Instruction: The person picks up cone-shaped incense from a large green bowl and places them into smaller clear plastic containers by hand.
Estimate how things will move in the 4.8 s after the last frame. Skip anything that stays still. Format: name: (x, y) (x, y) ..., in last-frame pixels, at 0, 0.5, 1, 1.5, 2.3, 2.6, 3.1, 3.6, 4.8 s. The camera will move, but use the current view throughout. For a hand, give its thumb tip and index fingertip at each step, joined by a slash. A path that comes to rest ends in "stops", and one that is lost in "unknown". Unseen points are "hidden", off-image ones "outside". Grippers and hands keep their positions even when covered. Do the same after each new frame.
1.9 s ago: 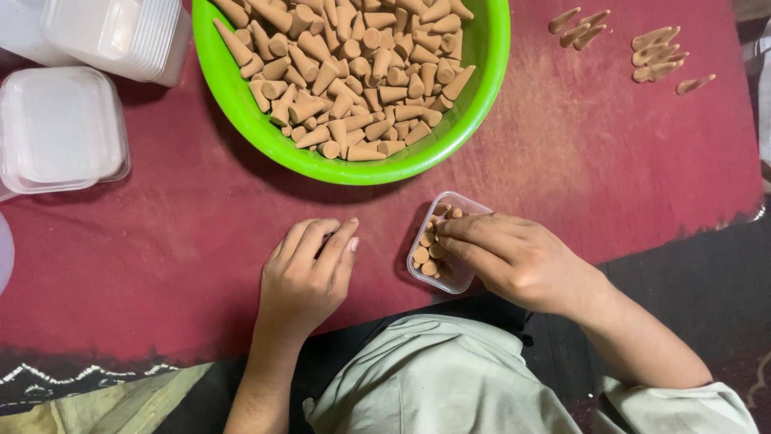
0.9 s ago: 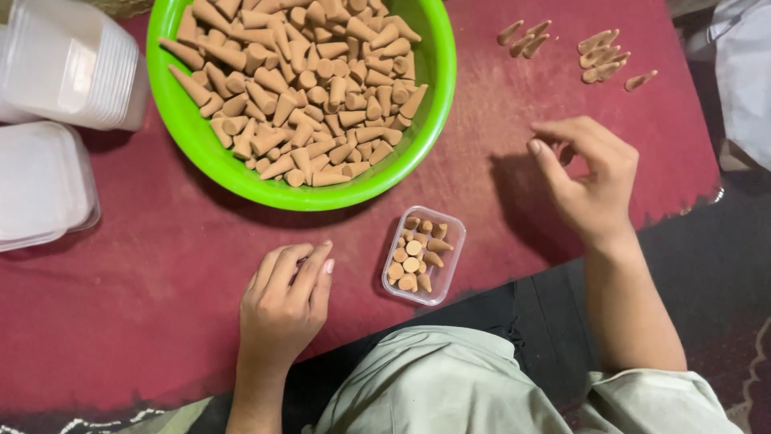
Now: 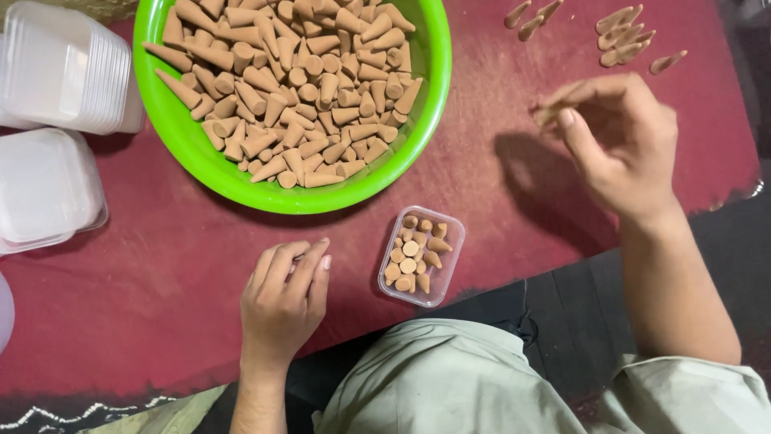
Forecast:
tan incense cone: (546, 116) (427, 280) (410, 290) (410, 288) (419, 289) stops
left hand: (320, 255)/(324, 243) (318, 258)/(320, 246) (319, 260)/(322, 246) (322, 259)/(323, 244) (317, 261)/(324, 250) (318, 268)/(326, 255) (274, 125)/(271, 98) (285, 89)/(293, 45) (436, 275)/(441, 279)
right hand: (560, 107)/(567, 98) (455, 296)/(438, 277) (420, 293)/(415, 296) (412, 310)/(416, 302) (502, 226)/(499, 212) (487, 211)/(490, 172) (485, 208)/(489, 169) (486, 206)/(486, 177) (483, 207)/(484, 177)

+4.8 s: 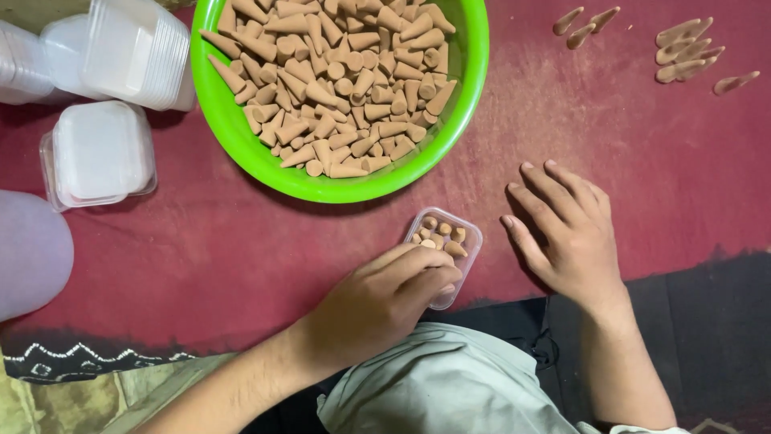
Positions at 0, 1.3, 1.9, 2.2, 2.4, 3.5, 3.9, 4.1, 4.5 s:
tan incense cone: (604, 18) (604, 18) (604, 18) (604, 18) (607, 21) (452, 271) stops
left hand: (446, 279)/(449, 284) (465, 328)/(448, 270) (458, 311)/(444, 290) (460, 314)/(451, 291) (458, 318)/(451, 293) (411, 311)/(396, 278) stops
right hand: (507, 217)/(512, 188) (507, 218)/(511, 188) (522, 217)/(527, 182) (595, 110)/(627, 48) (612, 45)/outside (453, 282)/(460, 274) (444, 284)/(449, 274) (445, 286)/(454, 278) (444, 288)/(455, 280)

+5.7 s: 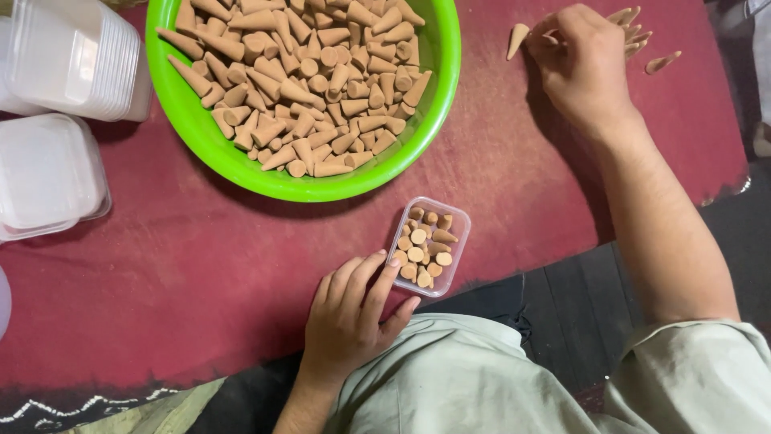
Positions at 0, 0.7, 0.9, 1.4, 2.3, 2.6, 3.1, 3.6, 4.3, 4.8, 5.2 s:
tan incense cone: (548, 41) (468, 247) (460, 242) (458, 239) (443, 236) (438, 238) (436, 241) (436, 238) (429, 243) stops
right hand: (538, 41)/(537, 41) (468, 262)/(479, 253) (456, 257)/(469, 248) (453, 249)/(467, 245) (451, 251)/(450, 242) (444, 250)/(441, 240) (443, 256)/(438, 243) (445, 250)/(439, 230) (435, 259)/(427, 243) (432, 241)/(422, 213) (438, 239)/(432, 213)

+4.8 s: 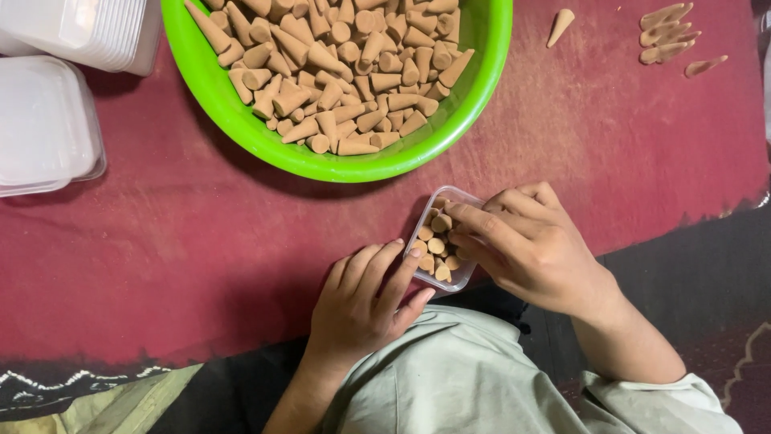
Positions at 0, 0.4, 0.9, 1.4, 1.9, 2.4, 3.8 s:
tan incense cone: (560, 25) (560, 25) (560, 25) (578, 38) (478, 254) (457, 252) (451, 249)
left hand: (431, 287)/(415, 252) (432, 287)/(417, 253) (435, 292)/(418, 252) (435, 296)/(415, 256) (460, 307)/(449, 240) (459, 288)/(455, 233) (465, 315)/(446, 231)
right hand: (456, 235)/(451, 205) (463, 233)/(461, 206) (573, 90)/(584, 56) (556, 40)/(565, 29) (491, 272)/(490, 264) (473, 267)/(461, 257) (685, 85)/(705, 58)

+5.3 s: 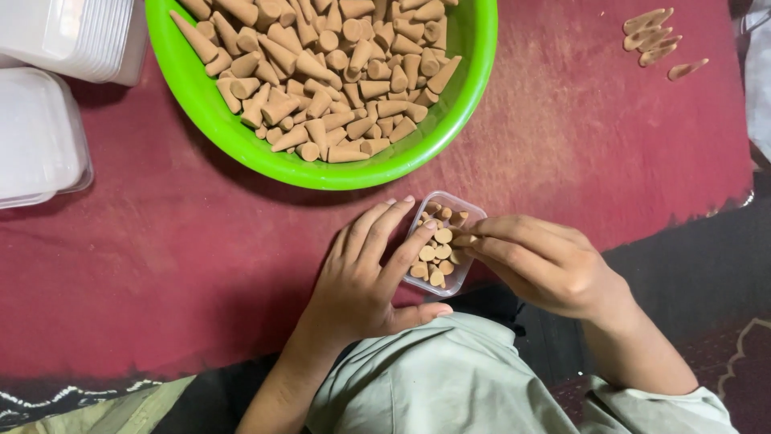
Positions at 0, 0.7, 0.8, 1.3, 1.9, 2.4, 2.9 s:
tan incense cone: (465, 240) (487, 219) (476, 222) (469, 228) (477, 228) stops
tan incense cone: (657, 54) (657, 54) (657, 54) (657, 54) (657, 54) (654, 57) (555, 174)
right hand: (473, 257)/(477, 241) (491, 233)/(501, 222) (480, 231)/(487, 225) (477, 245)/(472, 233) (614, 124)/(618, 115) (643, 54)/(657, 58) (554, 180)/(555, 170)

